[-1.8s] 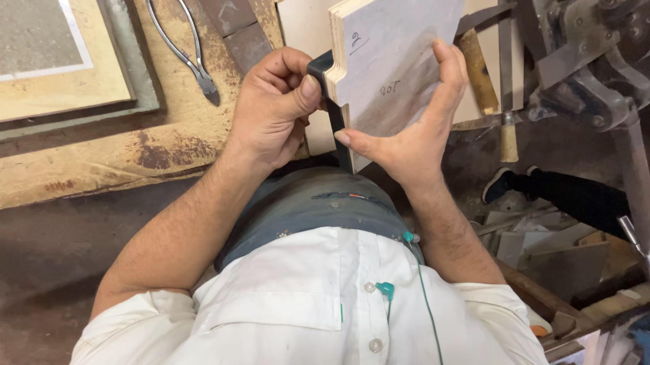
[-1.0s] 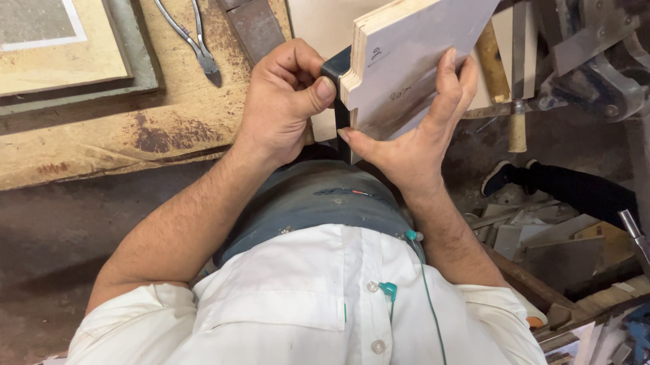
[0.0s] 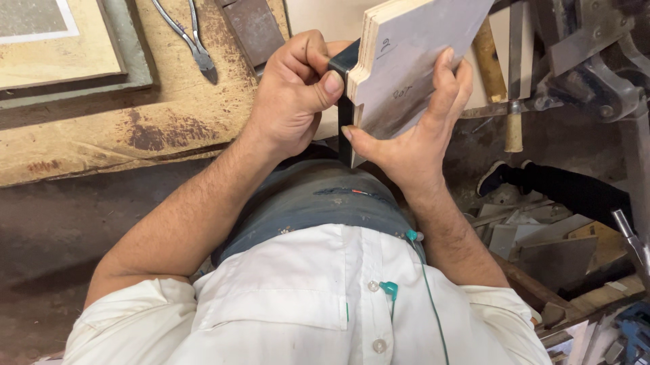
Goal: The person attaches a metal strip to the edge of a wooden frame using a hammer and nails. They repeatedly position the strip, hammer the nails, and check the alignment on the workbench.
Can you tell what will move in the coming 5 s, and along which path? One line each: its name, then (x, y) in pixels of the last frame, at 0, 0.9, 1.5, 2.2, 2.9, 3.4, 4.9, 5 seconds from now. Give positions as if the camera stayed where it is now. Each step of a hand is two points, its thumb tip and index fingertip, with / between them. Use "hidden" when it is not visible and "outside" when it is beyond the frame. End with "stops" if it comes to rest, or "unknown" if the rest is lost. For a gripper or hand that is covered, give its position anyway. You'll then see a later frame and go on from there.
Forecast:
notched plywood board with white face: (413, 71) (410, 73) (379, 103) (345, 130) (367, 127) (370, 122) (380, 118) (383, 117)
bent blue metal strip: (344, 96) (344, 93) (339, 83) (335, 85) (385, 65) (381, 66) (383, 67) (387, 67)
thin metal scriber: hidden hidden outside outside outside hidden (385, 89) (372, 62)
left hand: (342, 77)/(318, 77) (344, 69)/(321, 72) (357, 52)/(350, 50) (359, 67)/(350, 67) (389, 67)/(379, 66) (386, 69)/(374, 69) (391, 75)/(382, 67) (391, 74)/(384, 64)
right hand: (348, 129)/(450, 63) (344, 135)/(444, 65) (393, 121)/(448, 81) (402, 134)/(381, 133) (429, 41)/(431, 40) unknown

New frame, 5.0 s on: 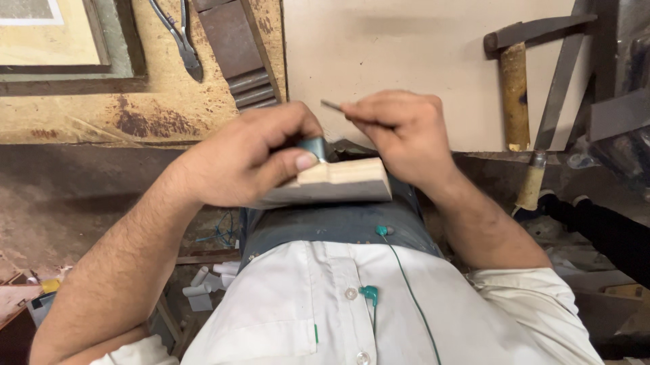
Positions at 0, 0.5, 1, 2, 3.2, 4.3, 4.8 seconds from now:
notched plywood board with white face: (323, 185) (308, 180) (373, 108) (241, 191) stops
bent blue metal strip: (313, 148) (277, 124) (172, 182) (202, 206) (199, 173) stops
wooden-handled hammer: (515, 81) (515, 81) (515, 81) (515, 81) (546, 87) (220, 279) (227, 321)
grooved steel anvil block: (235, 53) (235, 53) (235, 53) (249, 109) (200, 134) stops
thin metal scriber: (334, 106) (413, 141) (446, 6) hidden hidden hidden hidden
left hand: (313, 161)/(313, 141) (269, 134)/(267, 123) (163, 203)/(158, 192) (225, 237)/(210, 234) (205, 207)/(180, 182) stops
right hand: (364, 128)/(349, 117) (373, 174)/(375, 143) (434, 32)/(439, 43) (174, 104)/(186, 77) (518, 131)/(555, 119) (219, 317)/(215, 316) (214, 330)/(222, 328)

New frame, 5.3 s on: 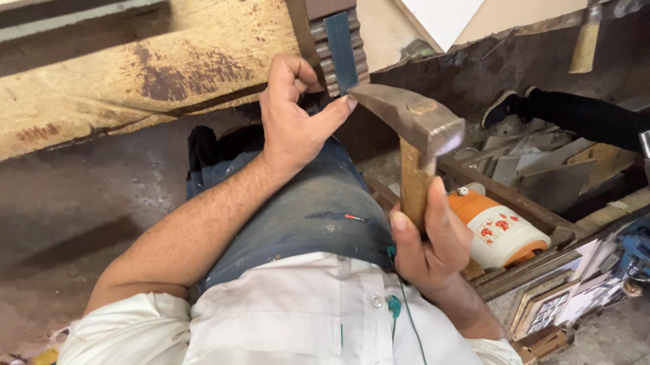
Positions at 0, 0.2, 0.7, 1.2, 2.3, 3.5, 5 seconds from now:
notched plywood board with white face: (443, 18) (443, 18) (443, 18) (443, 18) (443, 18) outside outside
bent blue metal strip: (341, 53) (344, 46) (339, 47) (344, 45) (334, 49) outside outside
wooden-handled hammer: (417, 152) (422, 168) (427, 160) (418, 141) (580, 16) outside outside
left hand: (349, 97)/(313, 76) (349, 95)/(314, 73) (348, 93)/(314, 72) (352, 91)/(317, 71) (332, 75)/(326, 67) outside outside
right hand: (404, 217)/(443, 182) (400, 224)/(450, 197) (408, 221)/(448, 186) (406, 207)/(439, 174) (520, 67)/(570, 36) outside outside

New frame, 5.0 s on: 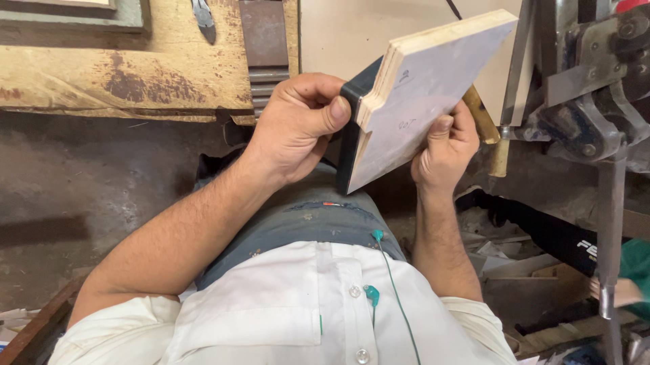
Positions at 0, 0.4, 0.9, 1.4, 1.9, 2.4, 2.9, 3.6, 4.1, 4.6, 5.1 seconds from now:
notched plywood board with white face: (421, 101) (429, 103) (416, 95) (382, 83) (327, 134) stops
bent blue metal strip: (351, 117) (355, 110) (339, 85) (292, 119) (295, 110) (283, 102) (284, 107) (258, 145) (255, 166) (279, 150) (282, 139)
wooden-handled hammer: (481, 117) (481, 117) (481, 117) (481, 117) (481, 117) (478, 93) (463, 112) (341, 137) (313, 113) (377, 188) (321, 224)
grooved steel anvil block: (266, 51) (266, 51) (266, 51) (266, 51) (266, 51) (266, 51) (266, 51) (266, 51) (309, 102) (290, 138) (290, 138)
left hand: (342, 103)/(351, 95) (343, 125)/(349, 118) (330, 117)/(324, 111) (295, 150)/(286, 150) (311, 147)/(274, 86) (297, 143)/(264, 74) (294, 149)/(267, 78) (270, 179)/(256, 116) (255, 164)/(253, 151) (280, 152)/(278, 128) (280, 130)/(276, 118)
right hand: (445, 121)/(441, 89) (450, 122)/(451, 88) (443, 117)/(434, 88) (407, 101)/(429, 71) (457, 102)/(461, 92) (475, 118)/(492, 102) (457, 142)/(471, 121) (300, 147)/(347, 131) (291, 113)/(327, 84) (346, 207)/(365, 187) (308, 265)/(341, 238)

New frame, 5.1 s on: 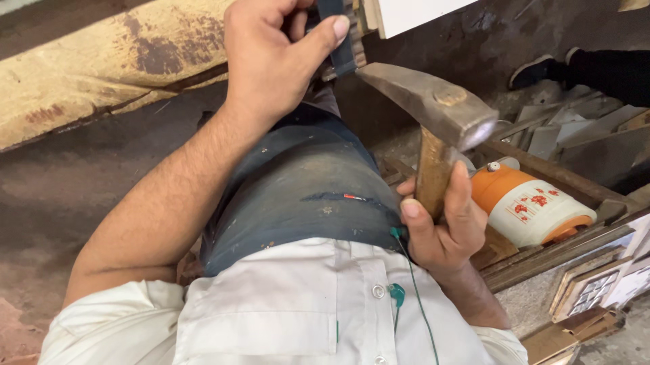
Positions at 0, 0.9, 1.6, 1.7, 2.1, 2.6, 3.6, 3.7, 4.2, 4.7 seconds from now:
wooden-handled hammer: (439, 142) (439, 160) (431, 154) (417, 131) (410, 141) (397, 137) (414, 132) (424, 148) (405, 133) (405, 139)
left hand: (335, 30)/(325, 12) (338, 21)/(338, 5) (345, 21)/(339, 5) (339, 22)/(334, 11) (344, 21)/(344, 5) (350, 15)/outside (342, 19)/(328, 16) (338, 20)/(332, 11) (341, 24)/outside (346, 18)/(337, 5)
right hand: (412, 200)/(457, 156) (406, 199)/(451, 170) (402, 194)/(443, 160) (406, 192)/(442, 157) (401, 205)/(438, 167) (393, 201)/(428, 169) (404, 197)/(438, 162) (407, 204)/(448, 169) (400, 199)/(434, 162) (400, 200)/(439, 165)

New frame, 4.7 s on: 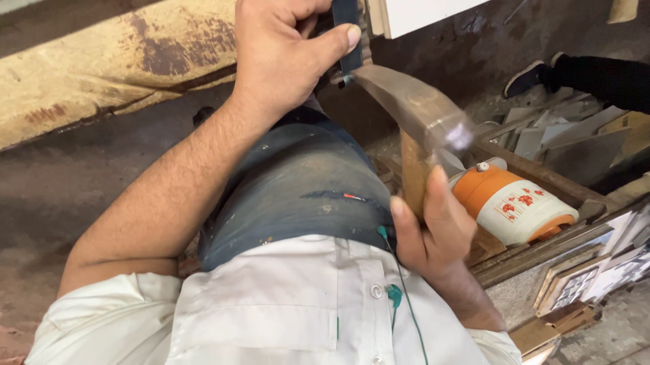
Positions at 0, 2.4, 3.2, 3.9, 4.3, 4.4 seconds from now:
wooden-handled hammer: (417, 147) (415, 142) (447, 166) (453, 178) (408, 139) (416, 142)
right hand: (404, 205)/(444, 172) (399, 203)/(436, 170) (406, 204)/(429, 176) (399, 207)/(448, 175) (393, 202)/(426, 168) (400, 205)/(434, 169)

